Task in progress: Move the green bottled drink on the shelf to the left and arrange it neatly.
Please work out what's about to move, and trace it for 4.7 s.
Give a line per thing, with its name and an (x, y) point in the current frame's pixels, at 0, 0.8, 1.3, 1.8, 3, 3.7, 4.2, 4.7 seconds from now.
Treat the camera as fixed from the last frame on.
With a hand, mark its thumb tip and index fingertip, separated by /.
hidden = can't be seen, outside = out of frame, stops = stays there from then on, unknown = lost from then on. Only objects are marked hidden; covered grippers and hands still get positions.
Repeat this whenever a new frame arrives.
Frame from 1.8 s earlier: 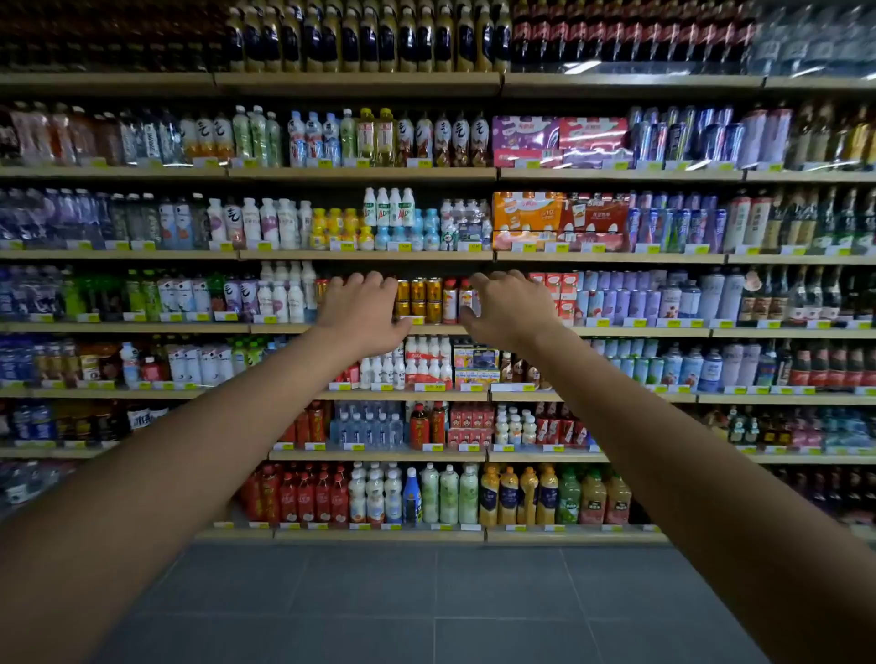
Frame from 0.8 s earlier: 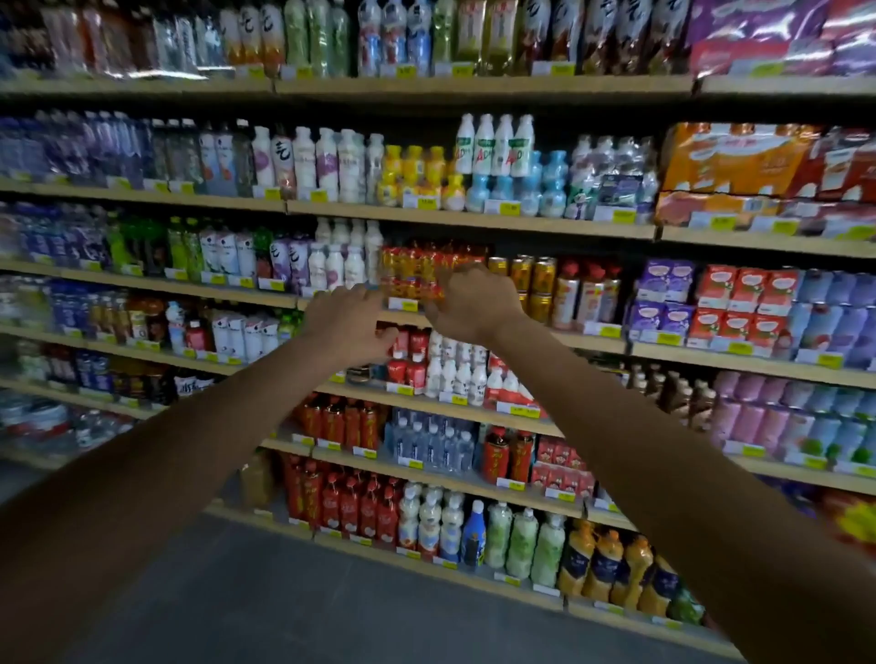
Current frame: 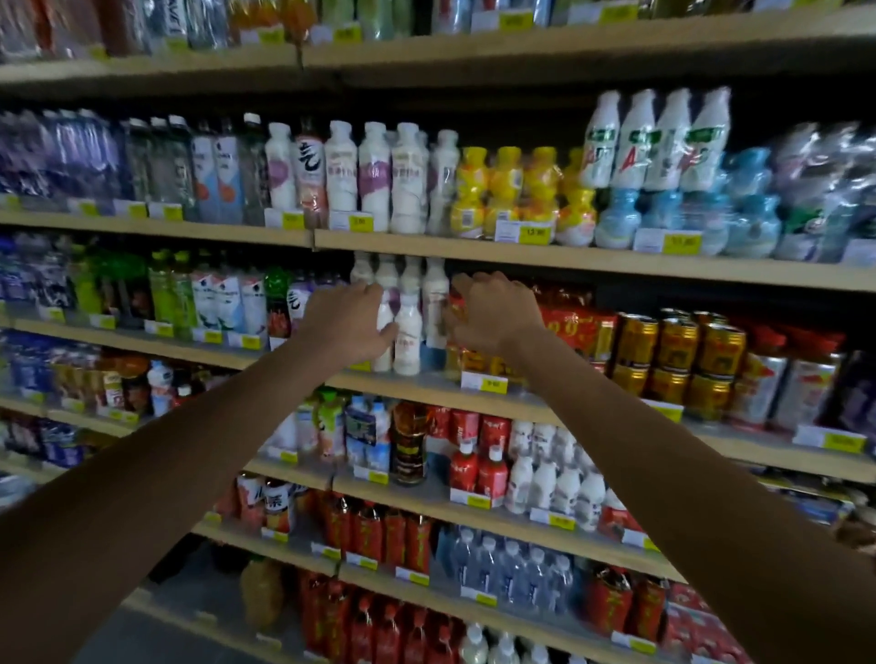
tea bottle with dark green label and white cap: (253, 171) (253, 171) (253, 171) (260, 171) (169, 151) (79, 160) (77, 144) (85, 156)
left hand: (397, 321)/(376, 287) (286, 243)/(272, 221) (253, 199)/(238, 169) (262, 156)/(238, 124) (171, 148)/(143, 115) (79, 153)/(59, 132) (77, 137)/(51, 115) (86, 146)/(57, 124)
right hand: (444, 305)/(457, 283) (310, 232)/(318, 221) (270, 214)/(287, 207) (262, 216)/(286, 213) (255, 218)/(277, 214) (168, 219)/(194, 210) (140, 211)/(169, 209) (132, 211)/(159, 206)

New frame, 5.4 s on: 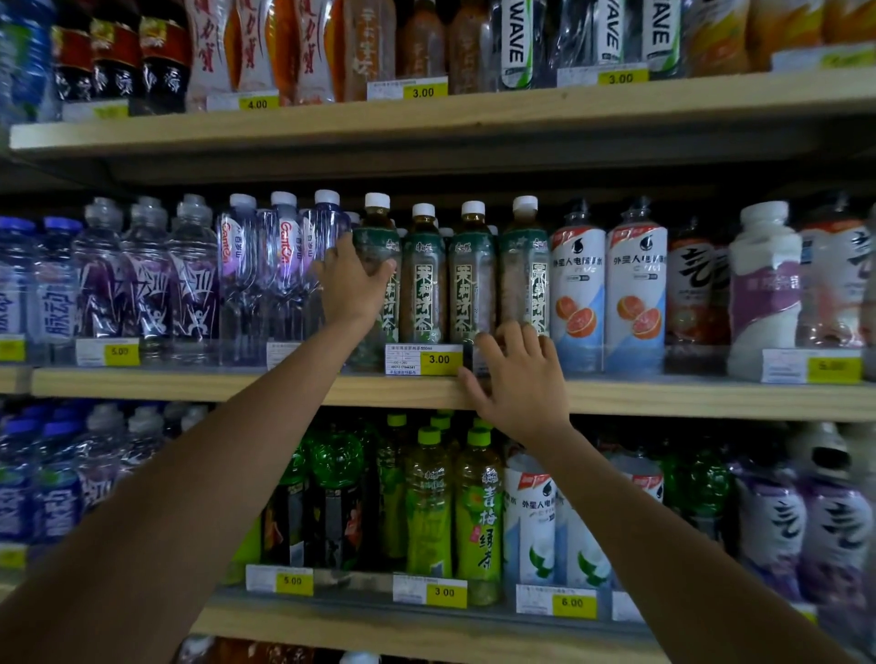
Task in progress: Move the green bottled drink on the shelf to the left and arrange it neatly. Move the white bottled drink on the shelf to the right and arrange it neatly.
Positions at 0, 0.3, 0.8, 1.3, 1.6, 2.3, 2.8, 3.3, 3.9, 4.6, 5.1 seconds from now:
white bottle with purple label: (765, 292) (765, 292) (765, 292) (765, 292) (765, 292) (765, 292) (761, 285) (753, 283) (825, 263) outside outside
left hand: (391, 259)/(364, 243) (383, 260)/(357, 248) (406, 315)/(383, 284) (626, 390)/(605, 337) (739, 371)/(696, 327) (740, 373)/(688, 352) (739, 377)/(687, 352) (737, 376)/(689, 352) (729, 379)/(689, 350) outside outside
right hand: (466, 367)/(491, 350) (467, 367)/(491, 350) (472, 376)/(491, 351) (701, 386)/(714, 359) (808, 375)/(815, 349) (753, 275)/(813, 240) (742, 285)/(787, 274) (739, 282)/(773, 266) (796, 274)/(854, 234) outside outside

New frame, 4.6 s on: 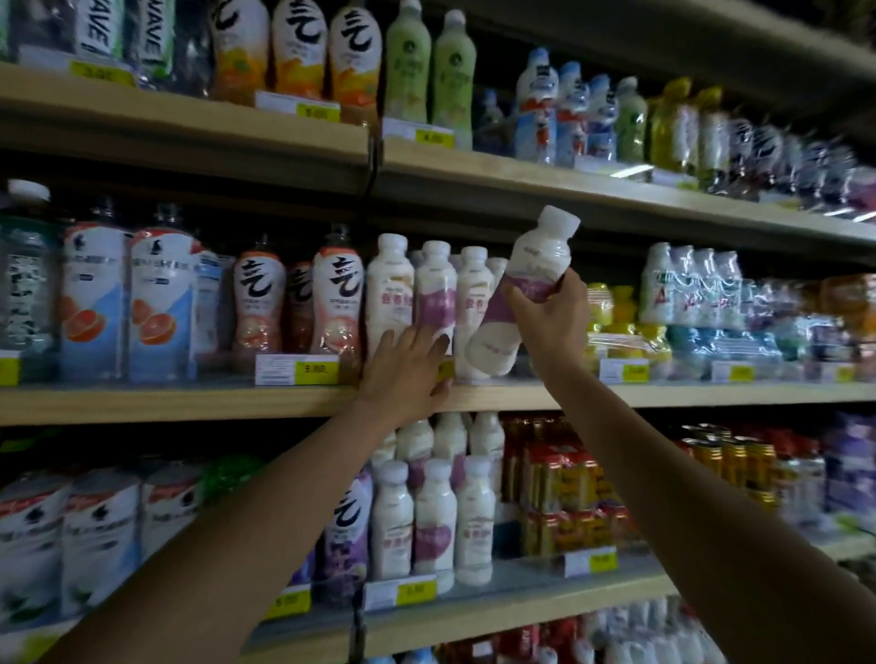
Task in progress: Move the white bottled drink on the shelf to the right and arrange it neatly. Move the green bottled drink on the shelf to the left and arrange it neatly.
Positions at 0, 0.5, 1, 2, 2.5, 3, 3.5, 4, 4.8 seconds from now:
white bottle with purple label: (524, 292) (579, 288) (539, 295) (516, 315) (516, 316) (519, 315) (519, 315) hidden hidden
left hand: (448, 378)/(442, 335) (485, 384)/(459, 359) (484, 382)/(456, 359) (482, 383)/(456, 359) (482, 383)/(457, 357) (460, 397)/(457, 362) (305, 555)/(307, 512) outside outside
right hand: (504, 286)/(537, 272) (565, 279)/(590, 272) (524, 295)/(551, 276) (511, 305)/(526, 303) (517, 305)/(529, 304) (504, 371)/(507, 350) (390, 500)/(390, 456) (135, 640)/(143, 597) outside

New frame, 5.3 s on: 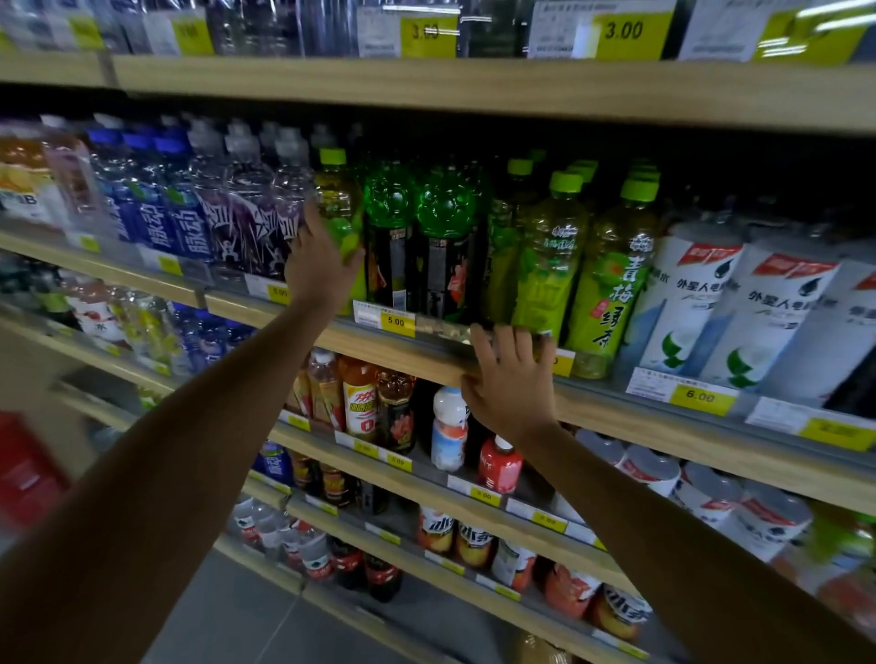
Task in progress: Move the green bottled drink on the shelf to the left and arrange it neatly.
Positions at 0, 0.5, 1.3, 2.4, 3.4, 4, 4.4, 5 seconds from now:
green tea bottle with lime label and cap: (339, 226) (343, 238) (450, 227) (493, 258) stops
left hand: (363, 250)/(306, 195) (369, 263)/(319, 225) (483, 261)/(424, 206) (509, 278)/(467, 240) (702, 444)/(700, 372) (783, 474)/(772, 399) stops
right hand: (470, 378)/(487, 332) (470, 382)/(486, 333) (539, 393)/(550, 338) (561, 408)/(573, 351) (759, 468)/(753, 415) outside outside outside

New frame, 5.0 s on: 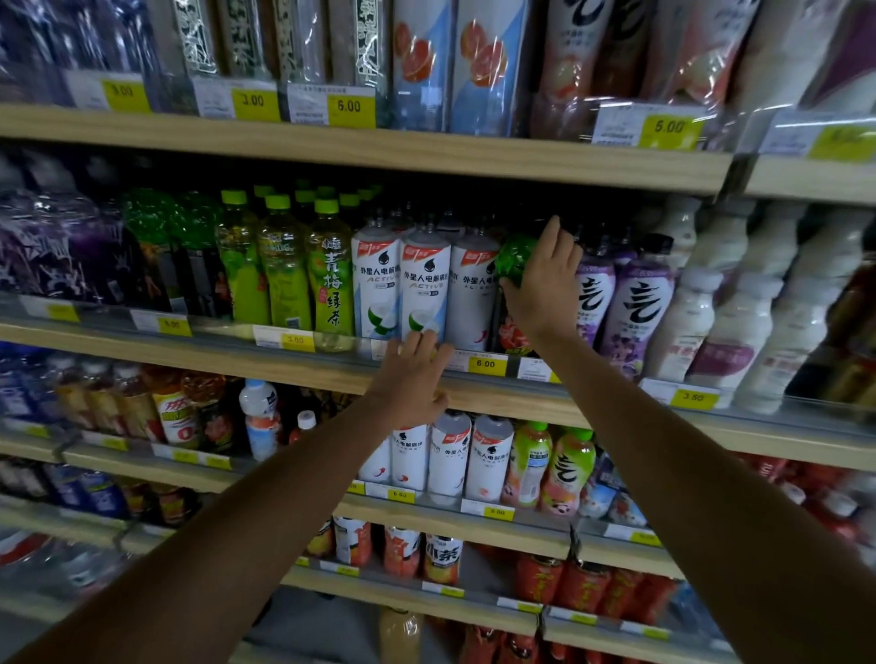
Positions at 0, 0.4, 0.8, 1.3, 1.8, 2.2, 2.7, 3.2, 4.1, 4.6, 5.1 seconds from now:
round-shouldered green bottle with black floral label: (516, 288) (525, 288) (527, 291) (409, 282) (207, 279) (125, 257) (79, 231) (101, 245) (111, 252) stops
left hand: (445, 393)/(445, 347) (443, 393)/(449, 342) (438, 395)/(451, 340) (335, 374)/(348, 334) (130, 350)/(121, 303) (88, 342)/(73, 301) (88, 339)/(75, 305) (91, 337)/(80, 303) (90, 336)/(78, 302) (91, 336)/(76, 297) (129, 374)/(109, 334)
right hand: (504, 274)/(560, 216) (505, 291)/(556, 239) (499, 298)/(549, 267) (367, 249)/(427, 212) (150, 249)/(232, 235) (68, 224)/(156, 209) (8, 206)/(86, 171) (41, 229)/(104, 208) (61, 226)/(107, 204) (84, 257)/(101, 227) (162, 337)/(191, 326)

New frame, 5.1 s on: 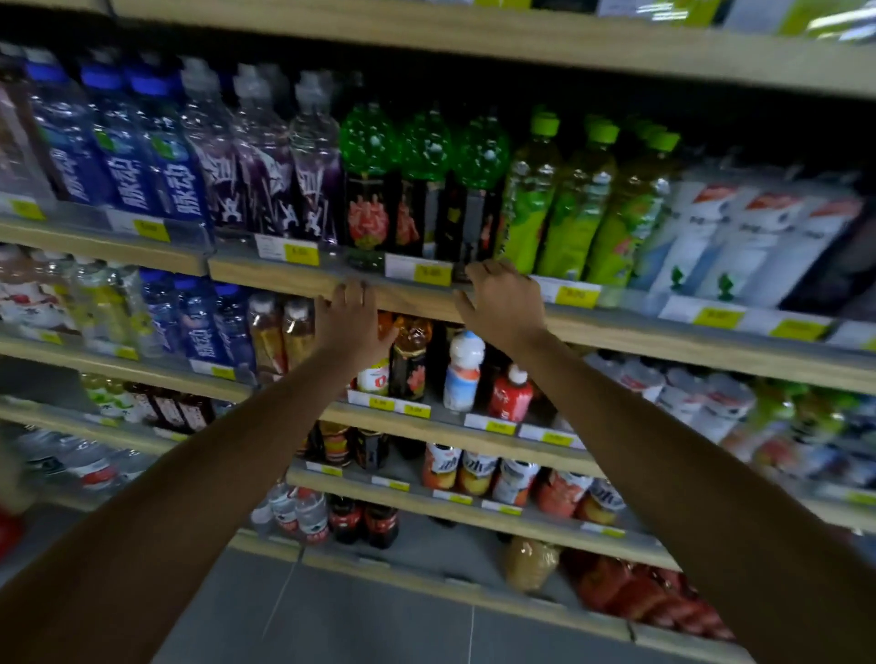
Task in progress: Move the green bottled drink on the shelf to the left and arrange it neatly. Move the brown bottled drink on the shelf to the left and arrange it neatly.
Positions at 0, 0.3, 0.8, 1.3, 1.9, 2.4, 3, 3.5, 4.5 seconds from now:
left hand: (396, 324)/(365, 280) (515, 355)/(483, 318) (846, 485)/(800, 420) outside outside outside outside outside outside
right hand: (460, 288)/(474, 275) (598, 337)/(607, 322) outside outside outside outside outside outside outside

